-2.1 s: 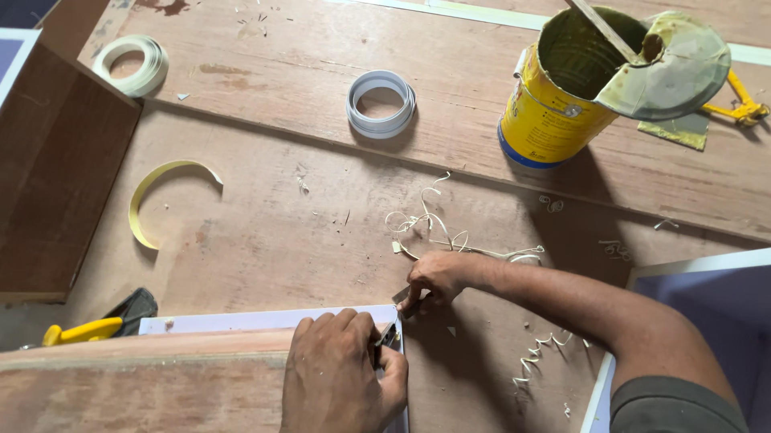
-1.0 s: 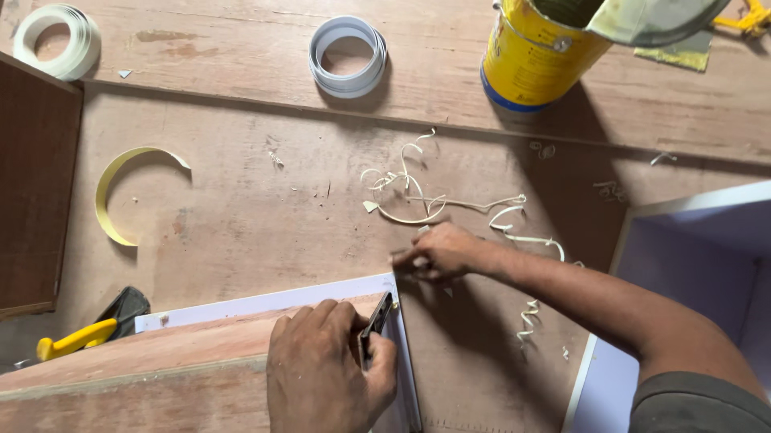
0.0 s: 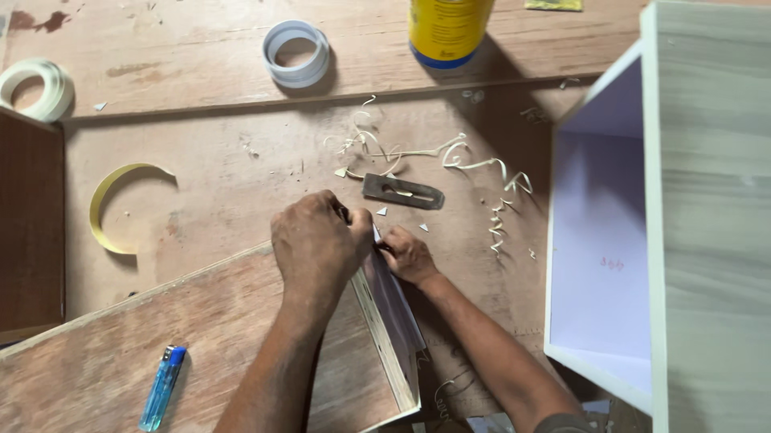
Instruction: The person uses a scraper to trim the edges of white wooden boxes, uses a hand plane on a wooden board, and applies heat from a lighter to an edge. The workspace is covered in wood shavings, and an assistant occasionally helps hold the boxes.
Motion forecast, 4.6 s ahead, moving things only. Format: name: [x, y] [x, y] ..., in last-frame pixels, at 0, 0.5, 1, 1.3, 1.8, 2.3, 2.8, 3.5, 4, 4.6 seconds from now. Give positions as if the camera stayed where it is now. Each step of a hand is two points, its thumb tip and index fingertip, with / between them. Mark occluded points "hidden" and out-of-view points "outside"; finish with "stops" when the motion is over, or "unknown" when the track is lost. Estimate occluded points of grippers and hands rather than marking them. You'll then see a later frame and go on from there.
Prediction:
plywood drawer box with white lining: [217, 349] [224, 356] [228, 346] [235, 338] [227, 343] [228, 338] [229, 348] [232, 346] [232, 348] [224, 350]
flat slotted metal scraper blade: [404, 192] [404, 192] [404, 192] [404, 192] [404, 192] [404, 192] [404, 192] [424, 245] [404, 281] [408, 283]
left hand: [354, 215]/[340, 228] [354, 216]/[334, 213] [356, 214]/[342, 217] stops
right hand: [383, 255]/[381, 248] [384, 249]/[381, 242] [387, 251]/[383, 246] [387, 249]/[386, 246] [384, 253]/[384, 249] [383, 250]/[385, 250] [385, 240]/[388, 243] [415, 263]/[428, 228] [399, 287]/[400, 274] [393, 280]/[393, 273]

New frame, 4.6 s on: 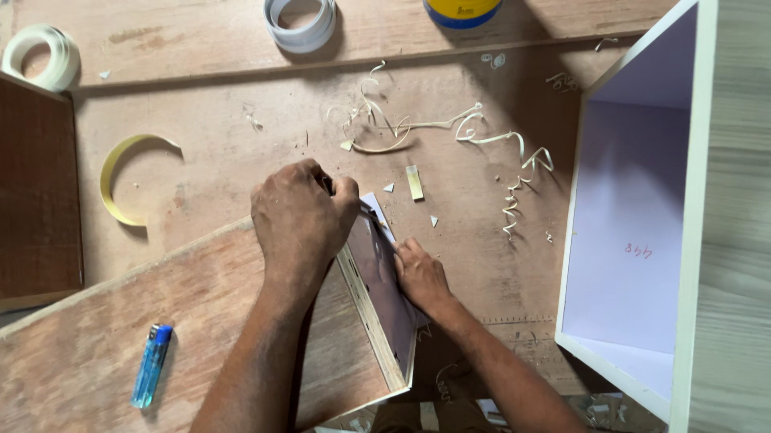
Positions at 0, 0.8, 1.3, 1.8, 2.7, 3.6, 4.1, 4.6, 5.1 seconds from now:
plywood drawer box with white lining: [205, 331] [216, 333] [214, 327] [207, 328] [218, 351] [196, 331] [218, 314] [224, 324] [224, 320]
flat slotted metal scraper blade: [413, 263] [421, 269] [431, 232] [436, 239] [446, 251] [427, 374] [391, 365] [388, 365] [396, 356]
left hand: [335, 193]/[325, 196] [353, 184]/[328, 186] [344, 187]/[327, 189] [339, 188]/[326, 192] [329, 175]/[308, 175] [340, 145]/[328, 142] [329, 137]/[319, 139] [357, 133]/[333, 132] [347, 139]/[333, 122]
right hand: [396, 259]/[397, 252] [425, 275]/[428, 254] [404, 231]/[402, 217] [392, 221]/[391, 218] [446, 272]/[461, 239] [439, 347]/[446, 323] [415, 350]/[427, 325] [425, 342]/[426, 324] [432, 345]/[437, 325]

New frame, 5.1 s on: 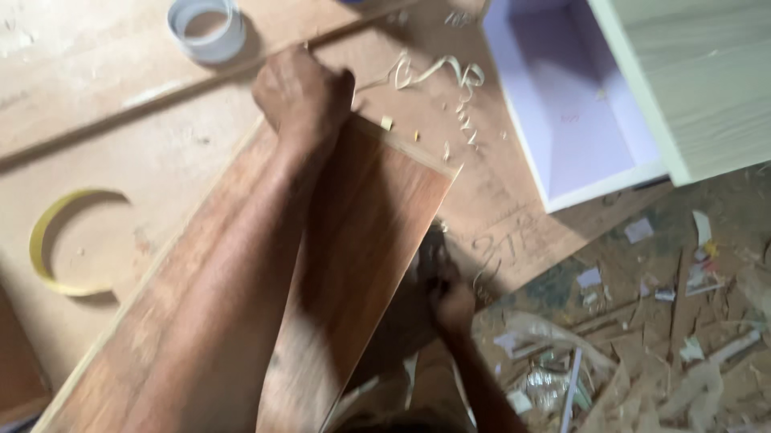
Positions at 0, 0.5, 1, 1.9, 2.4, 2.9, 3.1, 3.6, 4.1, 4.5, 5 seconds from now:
plywood drawer box with white lining: [247, 283] [244, 273] [242, 271] [248, 308] [264, 311] [264, 333] [245, 333] [254, 321] [252, 326] [252, 327] [249, 335]
flat slotted metal scraper blade: [432, 253] [440, 241] [452, 218] [453, 216] [488, 255] [498, 242] [491, 252] [494, 248] [484, 256] [488, 257] hidden
left hand: [332, 46]/[312, 33] [323, 48]/[308, 42] [320, 42]/[303, 42] [311, 91]/[318, 106] [316, 88]/[319, 92] [353, 104]/[354, 113] [388, 121]/[378, 125] [385, 110]/[379, 106] [385, 104]/[381, 101] [381, 119]/[384, 129] [394, 108]/[394, 114]
right hand: [440, 262]/[437, 244] [445, 241]/[440, 225] [461, 230]/[449, 203] [470, 216]/[443, 203] [500, 277]/[495, 249] [508, 249]/[473, 224] [494, 263]/[466, 246] [489, 263]/[465, 248] [484, 266]/[464, 255] [485, 271]/[464, 259] [489, 264]/[472, 263]

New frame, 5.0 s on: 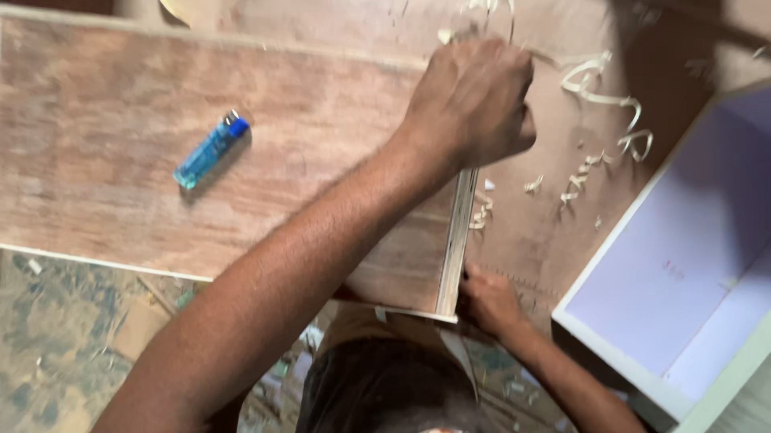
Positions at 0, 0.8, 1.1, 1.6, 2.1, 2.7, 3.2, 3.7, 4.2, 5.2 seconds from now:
plywood drawer box with white lining: [235, 168] [251, 168] [274, 163] [274, 163] [274, 163] [274, 163] [274, 163] [274, 163] [274, 163] [271, 169]
flat slotted metal scraper blade: hidden hidden hidden hidden [397, 242] [345, 258] [232, 244] [216, 241] [230, 227] [228, 251]
left hand: [511, 91]/[504, 98] [511, 91]/[509, 87] [489, 89]/[490, 32] outside [233, 375]/[236, 357] [78, 425]/[64, 396] outside [221, 377]/[214, 366] [258, 391]/[250, 377] [94, 224]/[103, 190]
right hand: [472, 296]/[460, 281] [407, 296]/[413, 277] [385, 289]/[386, 267] [362, 272]/[373, 251] [387, 253]/[400, 239] [345, 282]/[348, 252] [236, 260]/[229, 233] [221, 255]/[206, 228] [242, 251]/[236, 225] [226, 257]/[217, 232]

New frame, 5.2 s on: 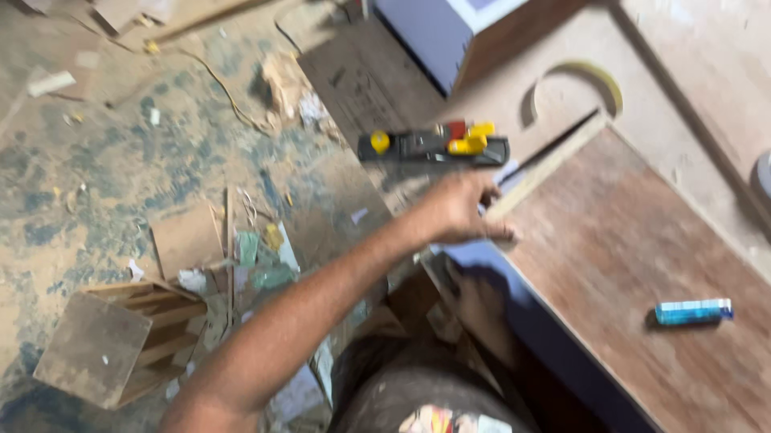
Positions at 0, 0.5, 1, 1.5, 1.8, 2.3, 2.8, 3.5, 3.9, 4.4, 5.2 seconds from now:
plywood drawer box with white lining: [632, 295] [627, 304] [632, 300] [628, 307] [622, 297] [651, 299] [661, 293] [657, 310] [672, 307] [656, 324] [673, 343]
flat slotted metal scraper blade: [443, 274] [433, 276] [430, 263] [420, 259] hidden hidden hidden hidden hidden hidden [423, 194]
left hand: [512, 237]/[490, 194] [515, 245]/[491, 208] [518, 256]/[496, 204] [514, 257]/[493, 187] [503, 254]/[492, 160] [531, 216]/[689, 147] [524, 235]/[661, 174] [534, 236]/[680, 175] [524, 240]/[662, 185] [516, 250]/[662, 194] [516, 252]/[660, 198]
right hand: [438, 277]/[444, 251] [429, 283]/[437, 257] [428, 284]/[438, 260] [412, 273]/[430, 254] [401, 264]/[418, 250] [406, 243]/[428, 238] [419, 223]/[438, 225] [434, 205]/[454, 220] [435, 208]/[442, 222] [455, 194]/[477, 211] [404, 201]/[437, 207]

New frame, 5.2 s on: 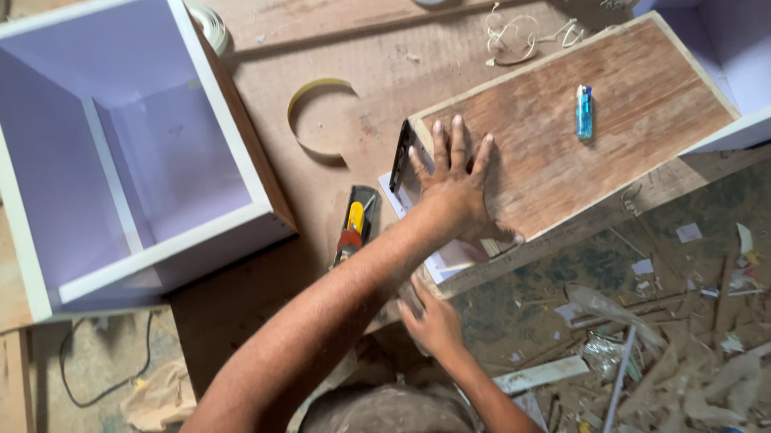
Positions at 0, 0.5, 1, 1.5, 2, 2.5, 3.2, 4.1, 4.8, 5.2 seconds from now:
plywood drawer box with white lining: [566, 144] [539, 154] [521, 182] [521, 182] [521, 182] [521, 182] [504, 141] [547, 86] [522, 106] [525, 129]
flat slotted metal scraper blade: [412, 295] [491, 410] [544, 346] [596, 283] [646, 221] [662, 179] outside outside [702, 153] [667, 161]
blue lighter: [584, 112] [584, 112] [584, 112] [584, 112] [584, 112] [546, 171] hidden outside [527, 37] [556, 82]
left hand: [513, 245]/[486, 135] [492, 227]/[478, 164] [434, 314]/[419, 289] [432, 314]/[410, 293] [538, 212]/[493, 156] [518, 187]/[500, 173] [518, 173]/[510, 169] [553, 5]/outside [516, 66]/[504, 51] [542, 101]/[530, 105]
right hand: [403, 309]/[413, 279] [485, 424]/[492, 396] [516, 386]/[519, 367] [593, 310]/[583, 308] [608, 237]/[610, 236] [622, 211]/[641, 185] [616, 173]/[617, 134] [639, 143]/[640, 133] [622, 142]/[624, 136] [631, 182]/[636, 172]

